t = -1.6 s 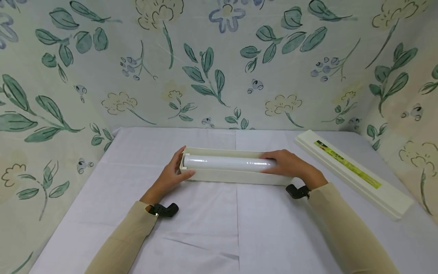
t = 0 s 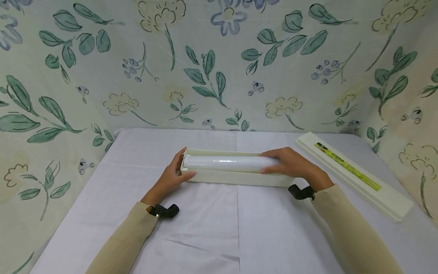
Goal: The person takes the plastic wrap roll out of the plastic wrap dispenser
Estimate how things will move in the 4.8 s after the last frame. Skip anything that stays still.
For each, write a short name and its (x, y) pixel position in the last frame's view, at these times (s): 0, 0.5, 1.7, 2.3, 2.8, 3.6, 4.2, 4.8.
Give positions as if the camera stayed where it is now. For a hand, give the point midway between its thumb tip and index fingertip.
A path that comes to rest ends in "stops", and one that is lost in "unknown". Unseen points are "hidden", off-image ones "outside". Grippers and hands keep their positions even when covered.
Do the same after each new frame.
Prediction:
plastic wrap roll: (233, 164) (236, 163) (250, 159) (261, 158) (270, 156) (284, 154) (291, 152) (296, 149)
right hand: (264, 164) (267, 165) (284, 165) (294, 166) (302, 165) (318, 166) (324, 166) (328, 163)

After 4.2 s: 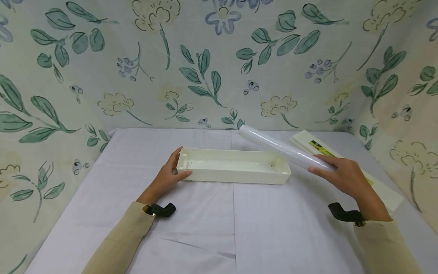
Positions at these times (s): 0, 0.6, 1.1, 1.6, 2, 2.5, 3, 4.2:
plastic wrap roll: (286, 150) (291, 147) (293, 147) (296, 147) (297, 148) stops

